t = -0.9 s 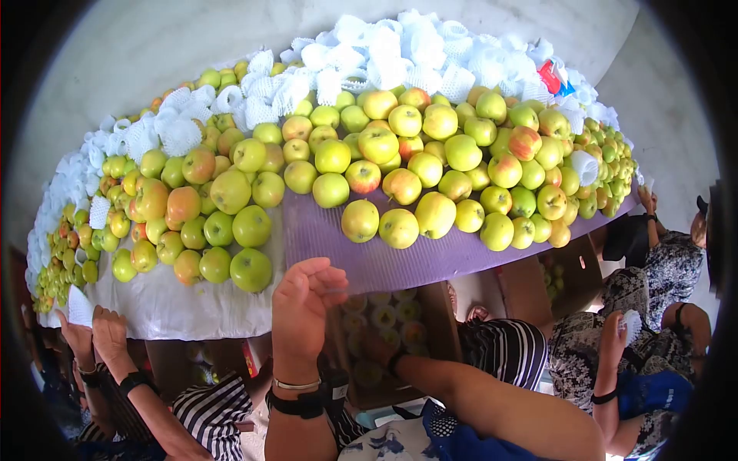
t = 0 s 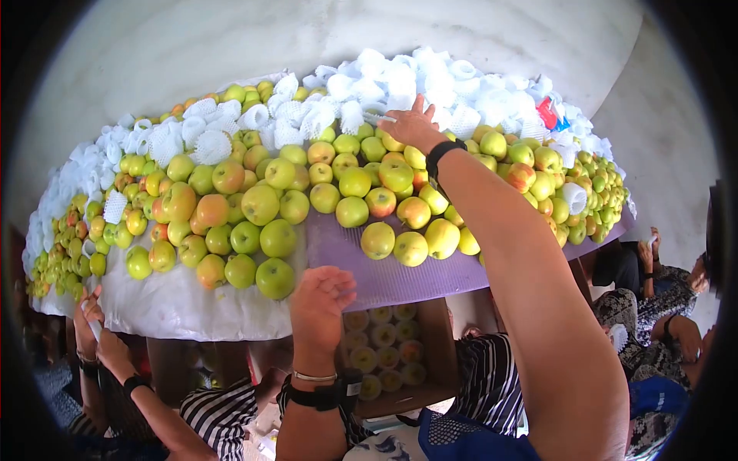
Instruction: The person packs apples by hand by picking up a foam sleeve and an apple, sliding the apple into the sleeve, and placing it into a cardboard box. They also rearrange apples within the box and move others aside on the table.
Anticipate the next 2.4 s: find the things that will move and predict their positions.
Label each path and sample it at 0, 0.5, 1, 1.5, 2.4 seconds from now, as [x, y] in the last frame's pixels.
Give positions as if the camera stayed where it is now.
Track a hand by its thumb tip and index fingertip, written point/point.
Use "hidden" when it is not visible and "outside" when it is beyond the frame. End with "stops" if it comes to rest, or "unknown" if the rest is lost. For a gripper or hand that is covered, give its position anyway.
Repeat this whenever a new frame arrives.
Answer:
white foam net sleeve: [399, 92] [380, 133] [388, 251] [391, 265] [412, 277]
left hand: [305, 271]/[333, 273] [323, 270]/[336, 257] [364, 272]/[358, 266] [384, 277]/[384, 272] [399, 285]/[399, 276]
right hand: [380, 126]/[391, 112] [411, 175]/[408, 143] [407, 267]/[407, 258] [400, 292]/[412, 271] [434, 252]/[432, 246]

